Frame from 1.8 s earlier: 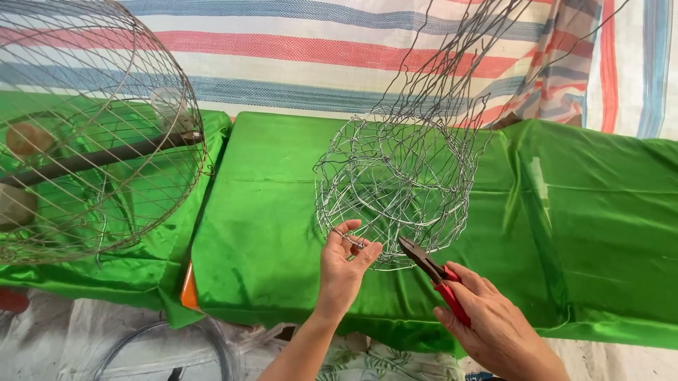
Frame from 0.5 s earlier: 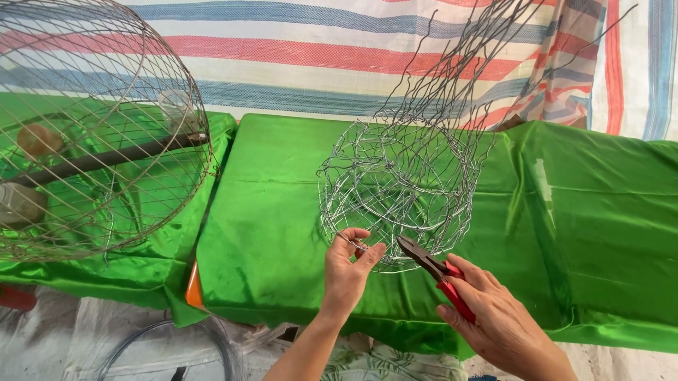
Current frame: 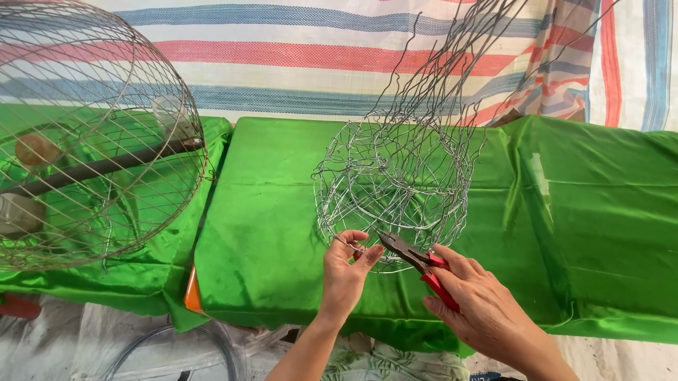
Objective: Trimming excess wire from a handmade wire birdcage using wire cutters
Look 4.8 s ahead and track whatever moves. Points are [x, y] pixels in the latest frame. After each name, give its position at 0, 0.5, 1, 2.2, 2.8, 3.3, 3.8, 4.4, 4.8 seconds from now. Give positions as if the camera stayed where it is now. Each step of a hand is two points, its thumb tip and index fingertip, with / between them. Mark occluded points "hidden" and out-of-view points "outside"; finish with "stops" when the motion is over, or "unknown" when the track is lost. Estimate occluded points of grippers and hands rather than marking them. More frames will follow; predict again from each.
small unfinished silver wire birdcage: [394, 190] [391, 191] [391, 190] [390, 187] [389, 189] [386, 179] [374, 163] [355, 148] [353, 142]
red-handled wire cutters: [422, 264] [415, 257] [422, 260] [439, 272] [432, 261] [467, 269] [453, 258] [464, 183] [429, 168]
left hand: [381, 250]/[368, 238] [381, 248]/[368, 235] [380, 247]/[368, 236] [371, 248]/[362, 233] [373, 248]/[363, 235] [341, 224]/[330, 213] [306, 192]/[308, 191] [280, 169]/[296, 176] [314, 177]/[280, 170]
right hand: [428, 302]/[429, 280] [422, 275]/[433, 263] [430, 289]/[440, 276] [443, 307]/[447, 297] [439, 291]/[450, 275] [454, 293]/[446, 270] [443, 281]/[432, 261] [433, 204]/[441, 181] [403, 191]/[411, 181]

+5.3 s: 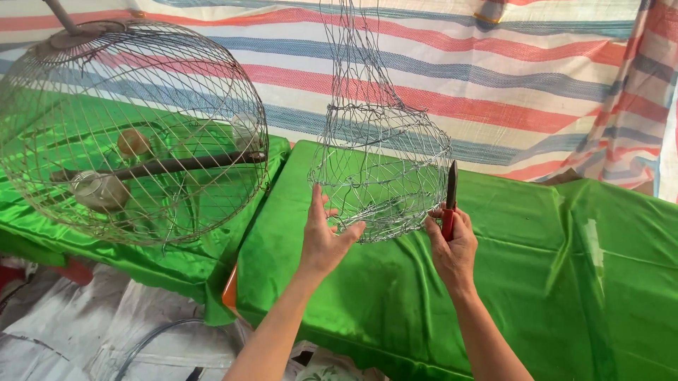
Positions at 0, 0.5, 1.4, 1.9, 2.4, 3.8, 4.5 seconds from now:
red-handled wire cutters: [450, 204] [452, 209] [454, 221] [458, 261] [456, 262] [450, 267] [453, 269]
left hand: [366, 224]/[317, 186] [363, 227]/[318, 188] [362, 223]/[328, 189] [358, 228]/[325, 193] [357, 233]/[324, 197] [361, 238]/[328, 200] [366, 238]/[333, 200]
right hand: [423, 218]/[430, 215] [425, 223]/[430, 220] [430, 237]/[431, 228] [449, 291]/[459, 273] [455, 292]/[466, 277] [447, 296]/[461, 277] [444, 291]/[440, 280]

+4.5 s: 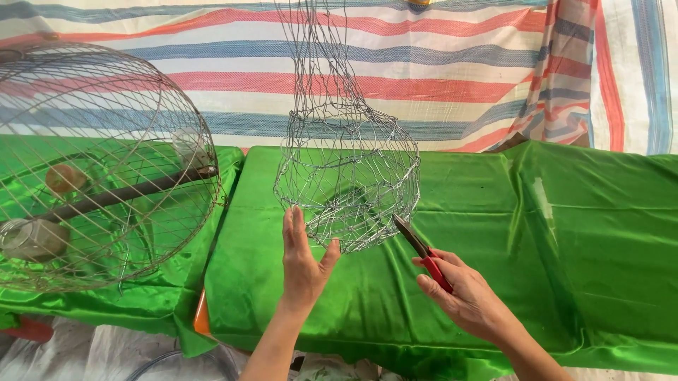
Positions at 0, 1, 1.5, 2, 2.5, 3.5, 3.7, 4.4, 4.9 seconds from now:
small unfinished silver wire birdcage: [347, 176] [360, 175] [367, 174] [367, 174] [366, 173] [331, 178] [338, 183] [376, 205] [367, 203]
red-handled wire cutters: [425, 256] [434, 253] [434, 265] [439, 255] [438, 261] [416, 213] [418, 225] [426, 289] [400, 295]
left hand: [336, 242]/[295, 210] [349, 242]/[314, 209] [353, 242]/[321, 206] [354, 241]/[323, 205] [352, 240]/[322, 206] [295, 231]/[263, 209] [294, 247]/[269, 215] [300, 236]/[296, 212] [344, 273]/[311, 238]
right hand: [419, 280]/[415, 269] [431, 278]/[442, 276] [428, 289]/[447, 300] [433, 281]/[454, 276] [432, 288]/[446, 283] [408, 221]/[399, 210] [408, 238]/[399, 227] [404, 303]/[401, 290] [381, 312]/[375, 301]

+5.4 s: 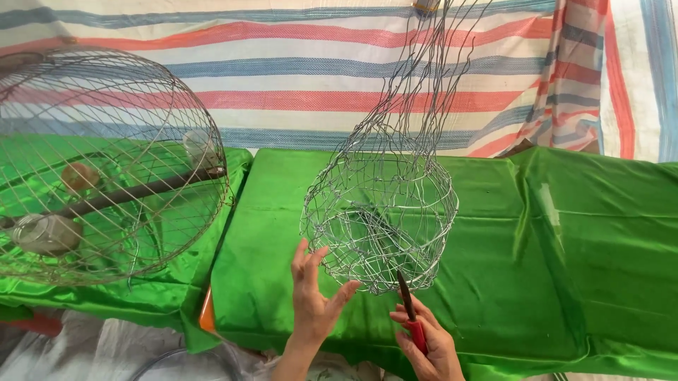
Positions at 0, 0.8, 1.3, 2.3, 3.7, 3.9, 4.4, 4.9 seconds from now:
small unfinished silver wire birdcage: [380, 210] [362, 219] [365, 221] [366, 218] [368, 221] [368, 221] [365, 227] [368, 215]
red-handled wire cutters: [411, 314] [434, 321] [449, 293] [460, 230] [469, 283] [479, 243] [451, 237] [437, 265]
left hand: [359, 285]/[326, 250] [343, 297]/[317, 272] [332, 305]/[307, 277] [326, 277]/[293, 245] [276, 208]/[276, 192] [288, 241]/[281, 218] [316, 270]/[299, 242] [295, 219]/[299, 198]
right hand: [396, 338]/[390, 320] [418, 350]/[411, 333] [435, 319]/[430, 299] [449, 240]/[442, 227] [441, 299]/[440, 282] [459, 256]/[454, 240] [440, 249]/[434, 237] [414, 279]/[415, 260]

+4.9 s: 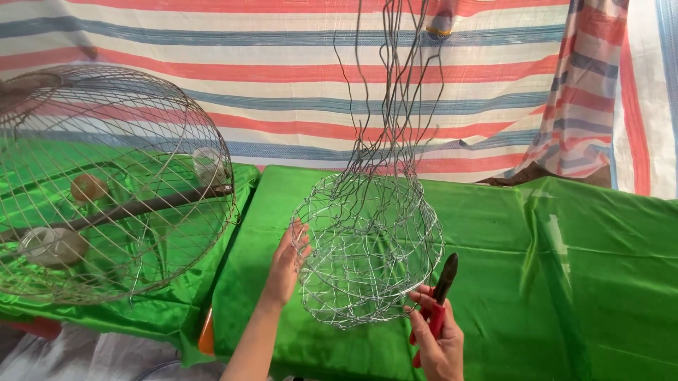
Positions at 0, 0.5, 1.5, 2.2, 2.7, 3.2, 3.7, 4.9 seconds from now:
small unfinished silver wire birdcage: [369, 243] [370, 243] [367, 234] [368, 231] [354, 233] [355, 234] [360, 231] [358, 227]
red-handled wire cutters: [436, 302] [433, 303] [434, 304] [457, 288] [452, 297] [443, 309] [438, 313] [444, 315]
left hand: [295, 244]/[300, 222] [304, 256]/[288, 233] [357, 278]/[334, 256] [345, 274]/[302, 237] [311, 259]/[288, 222] [307, 269]/[285, 231] [332, 294]/[316, 273] [354, 273]/[349, 272]
right hand: [413, 315]/[414, 294] [412, 318]/[410, 299] [413, 320]/[412, 299] [436, 302]/[437, 280] [431, 311]/[430, 291] [423, 327]/[420, 304] [419, 333]/[415, 309] [427, 336]/[422, 315]

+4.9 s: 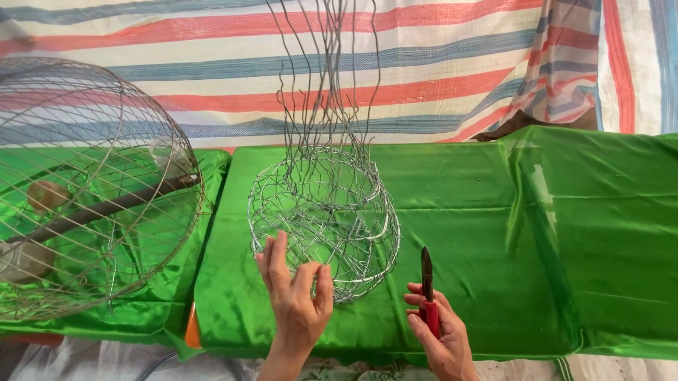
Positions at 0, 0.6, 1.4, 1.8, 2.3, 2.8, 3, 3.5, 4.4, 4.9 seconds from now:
small unfinished silver wire birdcage: [323, 220] [310, 225] [304, 226] [307, 226] [316, 229] [308, 228] [310, 229] [310, 229] [307, 231] [303, 227]
red-handled wire cutters: [428, 297] [443, 305] [434, 302] [425, 300] [418, 292] [423, 291] [418, 290] [416, 288] [416, 282] [403, 274]
left hand: [325, 268]/[320, 267] [290, 256]/[285, 261] [271, 257]/[267, 266] [279, 260]/[275, 270] [294, 265]/[287, 275] [266, 257]/[264, 263] [272, 259]/[268, 267] [259, 264]/[257, 272] [252, 278]/[254, 285] [245, 278]/[243, 286]
right hand: [411, 321]/[406, 299] [427, 330]/[420, 313] [417, 329]/[413, 306] [410, 328]/[406, 300] [411, 322]/[408, 292] [414, 323]/[408, 293] [413, 323]/[405, 292] [414, 323]/[409, 299] [413, 318]/[410, 298] [409, 300]/[403, 278]

